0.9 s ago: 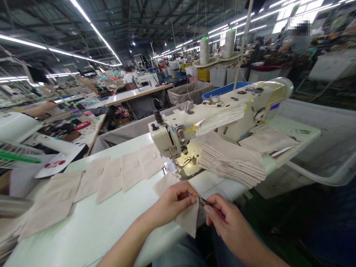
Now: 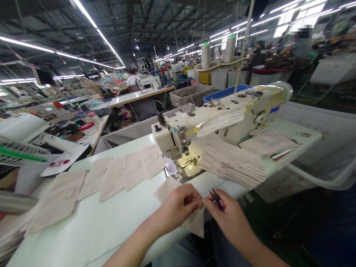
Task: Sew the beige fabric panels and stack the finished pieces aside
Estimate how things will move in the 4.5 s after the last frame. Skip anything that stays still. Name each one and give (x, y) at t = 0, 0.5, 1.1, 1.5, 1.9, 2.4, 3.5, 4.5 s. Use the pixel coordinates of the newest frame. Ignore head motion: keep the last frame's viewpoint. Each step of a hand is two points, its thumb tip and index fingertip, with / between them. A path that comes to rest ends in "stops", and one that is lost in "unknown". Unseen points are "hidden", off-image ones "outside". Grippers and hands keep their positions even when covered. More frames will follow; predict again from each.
purple-handled thread snips: (217, 200) (229, 197) (207, 221) (205, 219) (204, 219) (202, 217) (199, 212) (191, 191)
beige fabric panel: (184, 206) (189, 206) (181, 201) (180, 200) (180, 200) (179, 198) (173, 188) (169, 173)
left hand: (202, 203)/(200, 207) (171, 183)/(164, 186) (173, 168)/(174, 172) (172, 166)/(172, 171) (172, 166)/(172, 170) (172, 164)/(173, 169) (187, 218)/(193, 205) (179, 195)/(185, 185)
right hand: (204, 198)/(207, 205) (217, 196)/(221, 201) (213, 221)/(199, 221) (212, 221)/(197, 219) (212, 221)/(197, 220) (210, 218)/(197, 218) (209, 213)/(190, 206) (196, 188)/(182, 185)

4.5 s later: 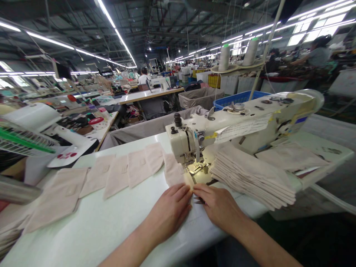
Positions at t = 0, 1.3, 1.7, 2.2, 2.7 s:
beige fabric panel: (177, 179) (170, 161) (169, 160) (170, 159) (167, 166)
left hand: (189, 205)/(195, 195) (182, 179)/(188, 173) (182, 180)/(188, 174) (182, 180)/(188, 174) (179, 191)/(181, 174)
right hand: (207, 199)/(190, 193) (213, 205)/(194, 195) (213, 206)/(194, 195) (213, 206)/(194, 195) (212, 203)/(196, 196)

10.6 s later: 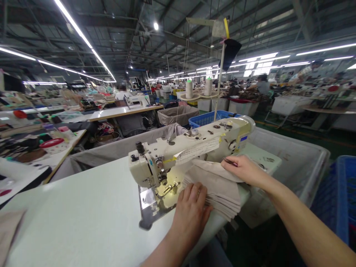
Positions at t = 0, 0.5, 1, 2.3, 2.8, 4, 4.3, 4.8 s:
purple-handled thread snips: (231, 162) (267, 172) (199, 232) outside outside outside outside (204, 218)
beige fabric panel: (214, 174) (214, 199) (182, 249) (156, 245) (157, 243) (150, 232) (150, 231) (148, 225)
left hand: (207, 205)/(206, 189) (202, 191)/(204, 197) (170, 236)/(163, 212) (152, 199)/(152, 205) (152, 197)/(151, 203) (162, 249)/(166, 248) outside/(172, 259) outside/(172, 246)
right hand: (222, 163)/(224, 172) (239, 171)/(233, 170) (179, 231)/(189, 246) outside outside outside/(170, 261) outside/(169, 258) (205, 215)/(191, 206)

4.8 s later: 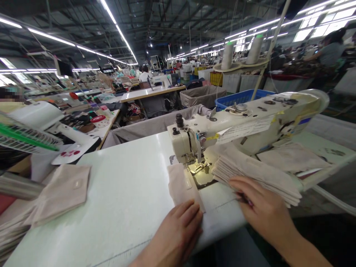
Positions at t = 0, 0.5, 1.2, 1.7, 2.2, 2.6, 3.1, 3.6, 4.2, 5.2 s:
purple-handled thread snips: (245, 199) (263, 159) (282, 158) (295, 176) (315, 204) (237, 214) (222, 214) (223, 237) (216, 238) (217, 243)
beige fabric panel: (184, 193) (181, 182) (177, 170) (173, 163) (170, 159) (169, 159) (158, 164) (158, 164) (158, 164) (151, 164)
beige fabric panel: (253, 168) (253, 168) (258, 169) (259, 186) (260, 209) (210, 219) (200, 220) (191, 213) (189, 208) (187, 205)
left hand: (199, 230)/(207, 215) (195, 213)/(202, 202) (190, 195)/(195, 187) (188, 183)/(192, 179) (186, 178)/(189, 174) (187, 179)/(189, 172) (185, 178)/(185, 184) (181, 174)/(184, 177) (182, 170)/(182, 175) (164, 176)/(165, 174)
right hand: (245, 196)/(228, 185) (253, 158)/(254, 161) (264, 159)/(264, 164) unknown

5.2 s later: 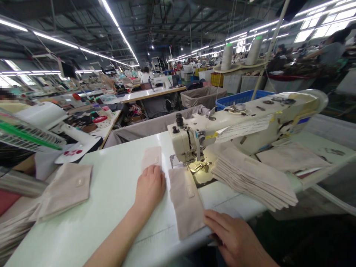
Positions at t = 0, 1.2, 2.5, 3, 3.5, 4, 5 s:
purple-handled thread snips: (216, 240) (270, 163) hidden (266, 240) (236, 228) (219, 210) (215, 235)
beige fabric panel: (186, 202) (183, 186) (174, 164) (170, 159) (170, 157) (159, 160) (159, 160)
beige fabric panel: (255, 169) (255, 169) hidden (223, 242) (206, 209) (191, 211) (189, 206)
left hand: (165, 174)/(165, 173) (197, 218)/(204, 208) (189, 185)/(193, 183) (186, 178)/(190, 176) (184, 179)/(190, 173) (173, 167)/(179, 180) (181, 170)/(182, 173)
right hand: (223, 236)/(203, 224) (261, 160)/(261, 162) unknown

